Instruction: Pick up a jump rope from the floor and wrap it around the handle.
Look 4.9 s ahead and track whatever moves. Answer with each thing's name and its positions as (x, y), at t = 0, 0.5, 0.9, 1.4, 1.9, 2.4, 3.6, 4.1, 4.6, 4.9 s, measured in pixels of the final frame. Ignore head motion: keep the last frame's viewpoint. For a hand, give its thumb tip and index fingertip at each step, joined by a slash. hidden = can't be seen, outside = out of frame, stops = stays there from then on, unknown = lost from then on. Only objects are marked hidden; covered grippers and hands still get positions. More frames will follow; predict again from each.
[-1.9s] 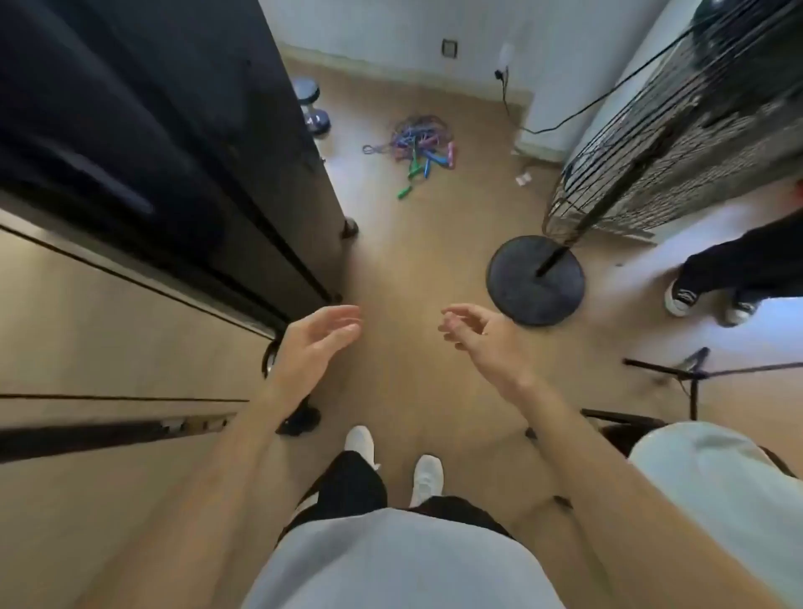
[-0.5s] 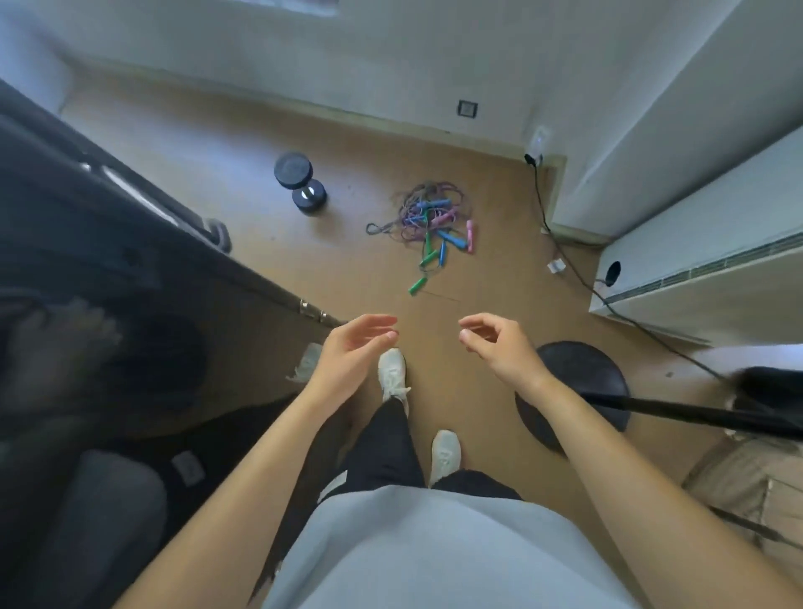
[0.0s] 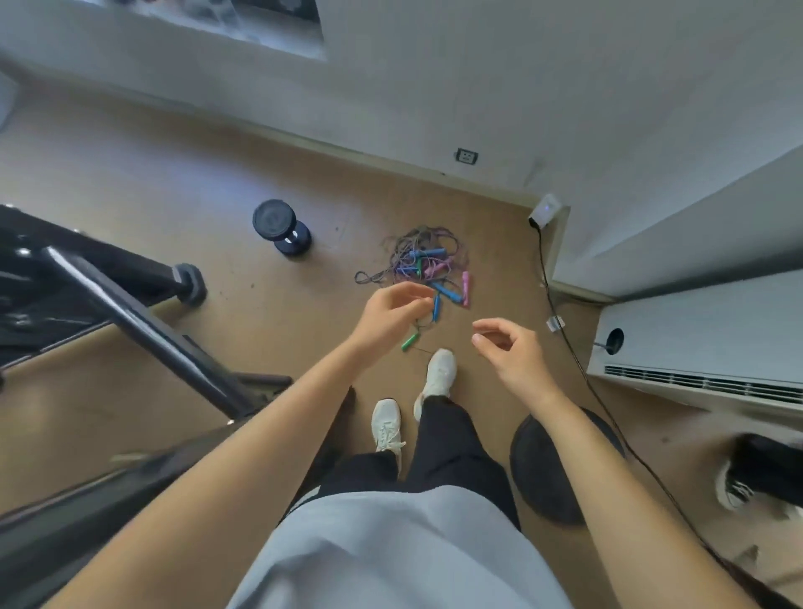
jump rope with blue handles and yellow-orange cord: (423, 270) (423, 270) (423, 270) (423, 270) (423, 270) (423, 270) (446, 255) (461, 228) (464, 235) (464, 227)
left hand: (429, 304)/(434, 297) (419, 163)/(426, 162) (415, 98)/(421, 104) (364, 163)/(367, 165) (383, 209)/(383, 210) (385, 257)/(399, 261) (431, 215)/(426, 217) (437, 170)/(424, 167) (456, 170)/(451, 173) (447, 181)/(456, 186)
right hand: (475, 338)/(471, 327) (469, 193)/(467, 187) (453, 127)/(459, 126) (390, 199)/(397, 204) (367, 233)/(371, 238) (383, 269)/(400, 272) (417, 252)/(417, 248) (421, 231)/(420, 229) (424, 238)/(413, 238) (426, 227)/(429, 220)

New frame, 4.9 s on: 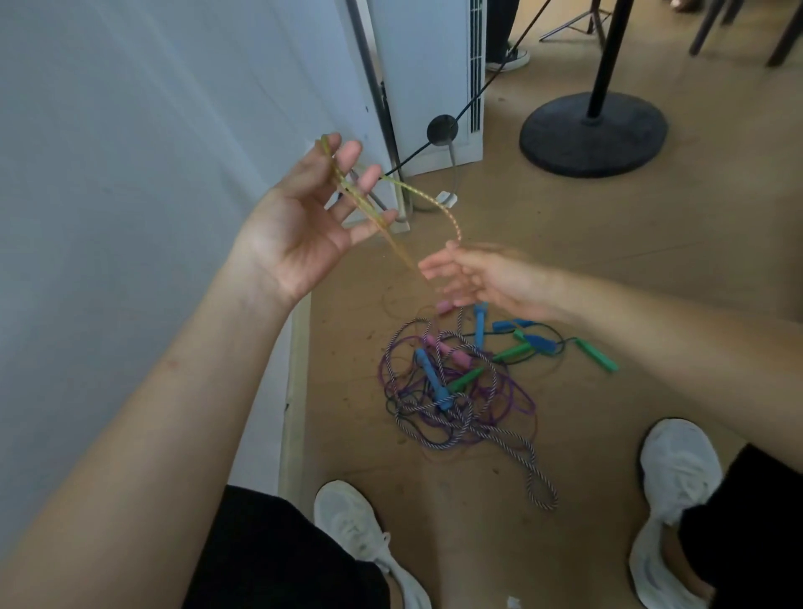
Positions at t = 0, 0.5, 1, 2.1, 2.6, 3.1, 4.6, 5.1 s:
jump rope with blue handles and yellow-orange cord: (401, 226) (395, 267) (398, 268) (477, 297) (501, 272) (507, 282) (499, 286) (498, 311)
left hand: (340, 159)/(347, 144) (290, 188)/(291, 176) (262, 229)/(257, 216) (462, 294)/(464, 294) (364, 216)/(366, 236) (449, 289)/(452, 266) (416, 245)/(413, 247) (321, 239)/(323, 231)
right hand: (445, 252)/(421, 271) (443, 314)/(431, 312) (465, 291)/(454, 289) (458, 264)/(450, 277) (480, 269)/(474, 286) (470, 261)/(454, 282) (465, 272)/(447, 288) (459, 280)/(442, 295)

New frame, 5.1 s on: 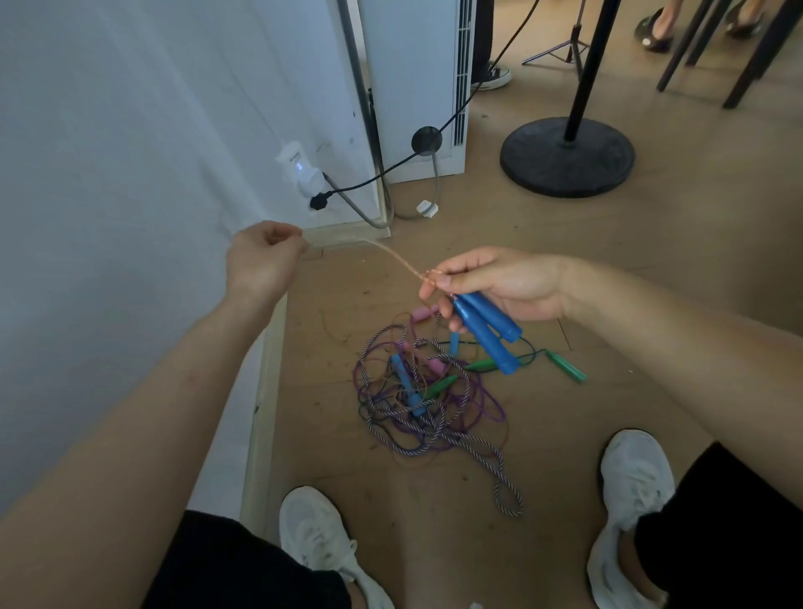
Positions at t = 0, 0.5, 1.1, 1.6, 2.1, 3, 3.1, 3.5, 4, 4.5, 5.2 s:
jump rope with blue handles and yellow-orange cord: (474, 320) (481, 328) (442, 301) (446, 252) (456, 237) (451, 342) (447, 350) (452, 334) (487, 253) (492, 228) (460, 349)
left hand: (303, 241)/(305, 233) (419, 290)/(430, 303) (379, 254)/(383, 268) (372, 243)/(381, 249) (434, 275)/(428, 288) (429, 314)/(427, 315) (432, 311)/(432, 311) (431, 297)/(434, 299) (382, 296)/(383, 292) (428, 340)/(436, 336) (423, 286)/(423, 275)
right hand: (438, 288)/(421, 303) (438, 300)/(418, 316) (442, 304)/(421, 307) (443, 262)/(422, 271) (460, 242)/(417, 257) (457, 364)/(472, 348) (444, 377)/(465, 361) (449, 346)/(487, 348) (485, 253)/(481, 268) (495, 227)/(491, 226) (474, 357)/(463, 338)

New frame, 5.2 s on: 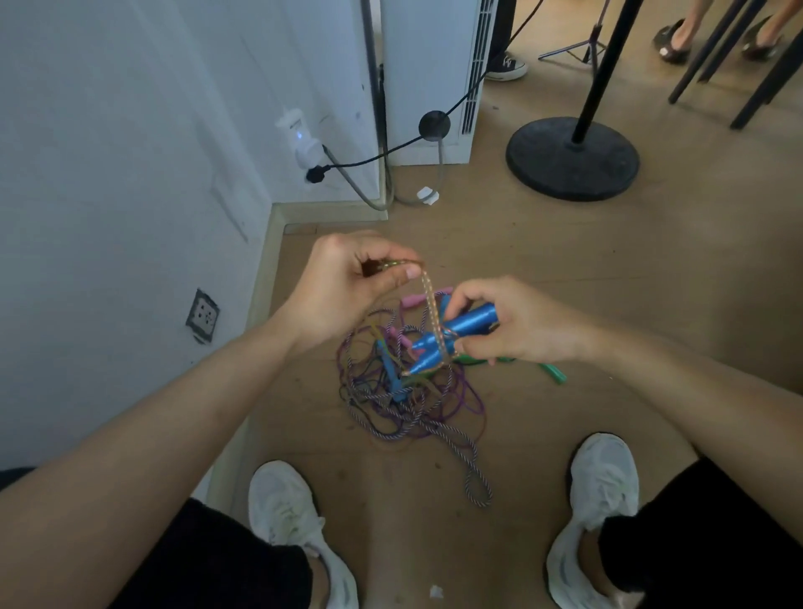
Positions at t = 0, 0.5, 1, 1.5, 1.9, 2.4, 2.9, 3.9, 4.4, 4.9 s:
jump rope with blue handles and yellow-orange cord: (449, 338) (451, 311) (512, 221) (478, 281) (450, 317) (488, 246) (490, 238) (453, 296) (432, 286) (374, 223)
left hand: (418, 270)/(419, 260) (407, 283)/(408, 280) (400, 302)/(390, 289) (443, 302)/(444, 293) (421, 255)/(422, 252) (387, 266)/(387, 256) (444, 332)/(441, 328) (443, 323)/(452, 253) (444, 310)/(439, 268) (384, 230)/(370, 213)
right hand: (462, 347)/(453, 327) (463, 322)/(430, 291) (515, 225)/(517, 197) (481, 293)/(467, 266) (435, 332)/(436, 308) (494, 232)/(480, 229) (495, 222)/(496, 206) (439, 276)/(439, 257) (442, 257)/(424, 286) (429, 306)/(418, 311)

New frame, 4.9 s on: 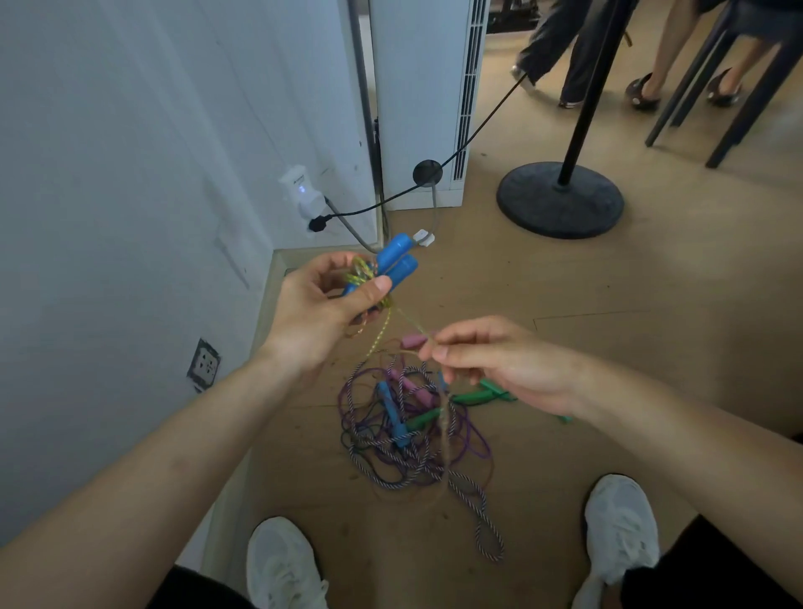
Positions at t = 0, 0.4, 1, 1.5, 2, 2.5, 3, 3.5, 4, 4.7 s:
jump rope with blue handles and yellow-orange cord: (376, 276) (404, 291) (349, 287) (421, 382) (423, 360) (405, 322) (326, 273) (284, 266) (351, 274) (318, 256)
left hand: (386, 283)/(372, 266) (402, 284)/(409, 281) (362, 289)/(336, 275) (410, 404)/(432, 365) (419, 395)/(442, 333) (407, 333)/(407, 312) (327, 256)/(326, 263) (285, 252)/(283, 260) (342, 264)/(360, 270) (302, 242)/(321, 248)
right hand: (432, 355)/(421, 360) (414, 348)/(413, 329) (440, 359)/(443, 369) (465, 334)/(463, 333) (464, 348)/(460, 348) (456, 387)/(448, 378) (454, 352)/(441, 356) (473, 326)/(466, 335) (437, 346)/(434, 328) (422, 376)/(421, 377)

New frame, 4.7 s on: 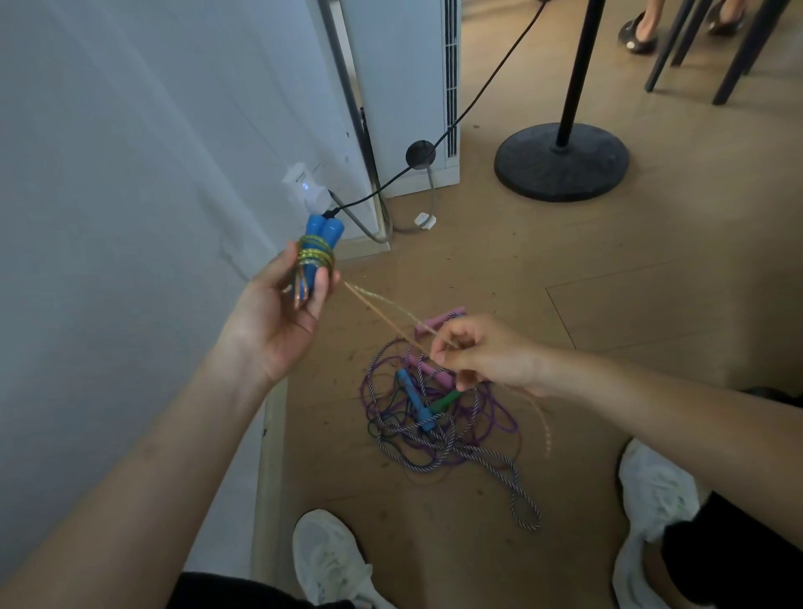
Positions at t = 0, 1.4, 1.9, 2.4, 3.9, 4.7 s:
jump rope with blue handles and yellow-orange cord: (316, 254) (435, 368) (404, 329) (353, 309) (450, 378) (436, 347)
left hand: (299, 242)/(319, 246) (457, 391)/(442, 360) (423, 331)/(412, 315) (359, 281)/(372, 293) (459, 408)/(458, 363) (446, 372)/(463, 320)
right hand: (436, 359)/(435, 360) (456, 295)/(452, 295) (474, 295)/(462, 285) (469, 340)/(467, 339) (472, 260)/(469, 277) (488, 287)/(495, 300)

